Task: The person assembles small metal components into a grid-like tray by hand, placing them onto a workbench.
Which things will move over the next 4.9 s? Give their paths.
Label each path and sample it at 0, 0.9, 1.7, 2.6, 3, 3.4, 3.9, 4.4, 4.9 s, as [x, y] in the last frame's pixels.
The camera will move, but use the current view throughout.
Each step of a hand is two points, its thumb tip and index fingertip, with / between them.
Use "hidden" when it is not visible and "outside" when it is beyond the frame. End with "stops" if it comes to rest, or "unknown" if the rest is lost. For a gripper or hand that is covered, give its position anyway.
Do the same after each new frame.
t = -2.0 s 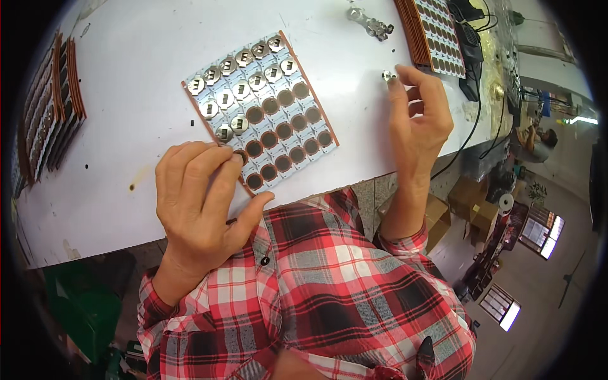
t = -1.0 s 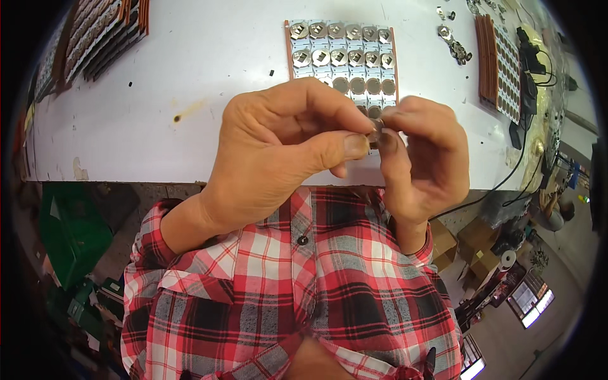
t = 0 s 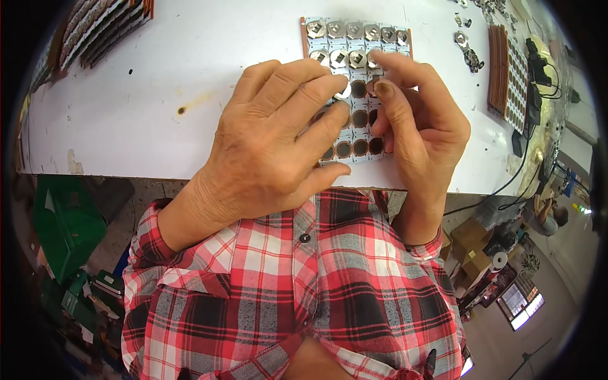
silver metal battery clip: [373, 87] [355, 88] stops
silver metal battery clip: hidden hidden [473, 57] [398, 50] [418, 65] [380, 86] [365, 88] stops
left hand: [324, 166]/[342, 114] [336, 170]/[340, 115] [326, 167]/[327, 113] [331, 165]/[335, 111] stops
right hand: [379, 87]/[378, 70] [366, 99]/[367, 87] [476, 69]/[476, 51] [405, 61]/[409, 48] [425, 70]/[425, 61] [383, 87]/[381, 70] [374, 89]/[378, 78] [378, 87]/[380, 79] [372, 85]/[376, 82]

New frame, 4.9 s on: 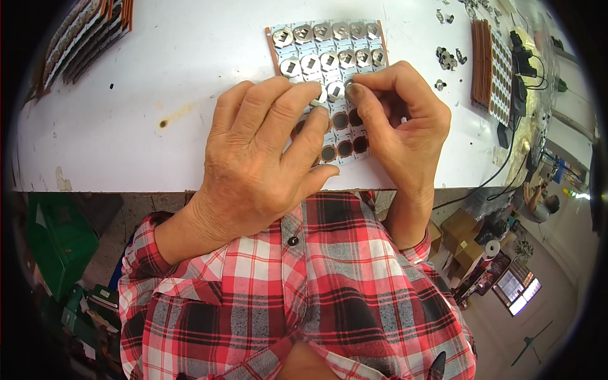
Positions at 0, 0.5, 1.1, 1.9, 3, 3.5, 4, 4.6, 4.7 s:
silver metal battery clip: hidden [397, 80] [416, 88] [384, 124] [389, 109] [370, 92] [370, 89] [377, 107] [383, 95]
silver metal battery clip: hidden hidden hidden [373, 124] [356, 149] hidden hidden hidden hidden
left hand: [317, 169]/[318, 115] [314, 167]/[317, 114] [319, 169]/[322, 114] [360, 141]/[373, 107] [330, 153]/[342, 152] [333, 159]/[333, 148] stops
right hand: [355, 88]/[358, 84] [421, 89]/[424, 81] [425, 96]/[435, 97] [400, 123]/[398, 105] [397, 109]/[398, 94] [379, 94]/[382, 80] [380, 91]/[381, 79] [389, 96]/[388, 89] [387, 104]/[388, 93]

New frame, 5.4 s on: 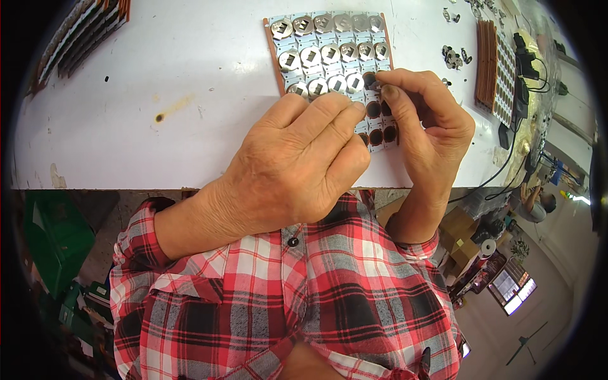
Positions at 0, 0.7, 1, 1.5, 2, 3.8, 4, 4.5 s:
light blue circuit board panel: [336, 85] [337, 84] [337, 84] [337, 84] [340, 83] [346, 68] stops
silver metal battery clip: [374, 84] [373, 85] [370, 82] [373, 64] stops
silver metal battery clip: hidden hidden hidden [361, 110] [406, 81] [388, 64] stops
silver metal battery clip: hidden hidden hidden hidden hidden [371, 135] [331, 141] [319, 103]
left hand: [337, 156]/[337, 146] [342, 154]/[340, 146] [339, 153]/[338, 145] [335, 131]/[349, 115] [320, 163]/[345, 131] [324, 143]/[346, 113] [321, 144]/[329, 116] [276, 112]/[309, 42]
right hand: [386, 89]/[383, 76] [380, 86]/[382, 71] [382, 85]/[380, 75] [378, 128]/[377, 102] [412, 82]/[415, 66] [404, 119]/[393, 111] [354, 142]/[351, 128] [334, 105]/[331, 91]

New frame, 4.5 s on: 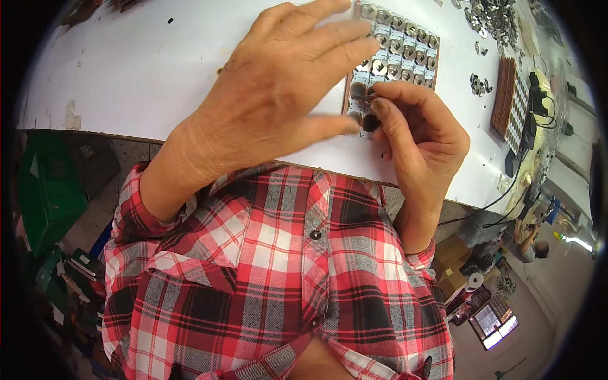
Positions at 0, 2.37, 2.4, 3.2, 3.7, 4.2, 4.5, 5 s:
light blue circuit board panel: [393, 72] [376, 67] [377, 66] [377, 62] [382, 67] [380, 63] stops
silver metal battery clip: [371, 93] [348, 89] stops
silver metal battery clip: hidden hidden hidden [450, 102] [397, 92] [367, 96] stops
left hand: [324, 97]/[374, 41] [324, 133]/[343, 56] [325, 132]/[342, 55] [323, 132]/[338, 48] [329, 113]/[359, 57] [332, 116]/[361, 61] unknown
right hand: [377, 101]/[377, 88] [452, 85]/[461, 75] [463, 87]/[471, 78] [449, 105]/[456, 86] [404, 98]/[414, 75] [383, 100]/[372, 66] [376, 98]/[368, 62] [382, 99]/[371, 63]

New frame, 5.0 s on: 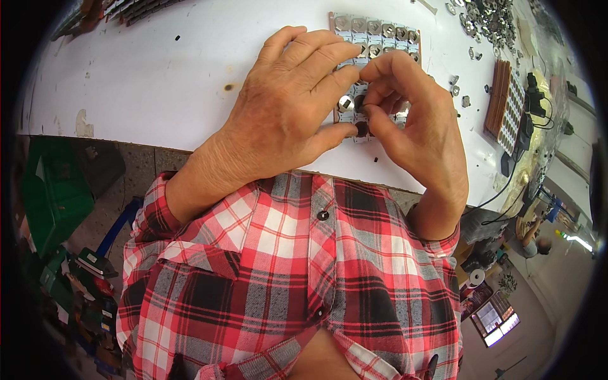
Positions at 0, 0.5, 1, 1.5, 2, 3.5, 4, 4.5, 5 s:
silver metal battery clip: hidden hidden hidden hidden hidden [425, 99] [375, 115] [369, 103] [382, 107]
right hand: [378, 109]/[368, 76] [366, 110]/[370, 78] [360, 109]/[377, 87] [371, 114]/[377, 103] [367, 108]/[365, 97] [431, 99]/[426, 91] [382, 124]/[376, 103] [370, 120]/[375, 99] [391, 110]/[385, 102]

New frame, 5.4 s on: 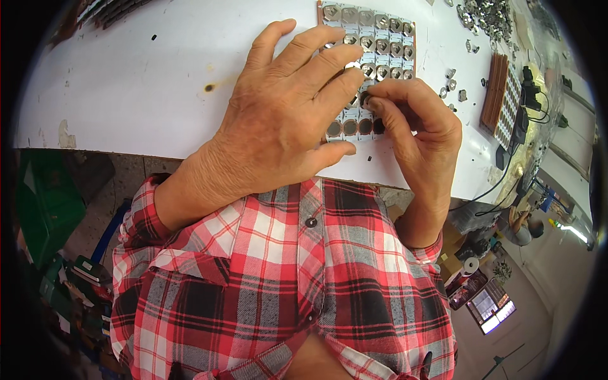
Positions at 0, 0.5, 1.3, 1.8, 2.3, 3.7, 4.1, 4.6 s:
light blue circuit board panel: [368, 72] [369, 73] [359, 74] [364, 74] [368, 72] [358, 66] stops
silver metal battery clip: hidden hidden hidden [444, 84] [375, 112] [376, 96] [374, 94] [369, 92]
left hand: [332, 136]/[359, 77] [334, 140]/[361, 78] [316, 131]/[357, 77] [320, 132]/[361, 78] [338, 123]/[366, 90] [334, 135]/[358, 101] [332, 134]/[356, 98] [328, 132]/[353, 98]
right hand: [378, 99]/[378, 90] [374, 104]/[378, 95] [396, 98]/[400, 85] [443, 90]/[447, 87] [372, 123]/[377, 110] [383, 98]/[386, 88] [381, 97]/[381, 87] [427, 88]/[433, 79]

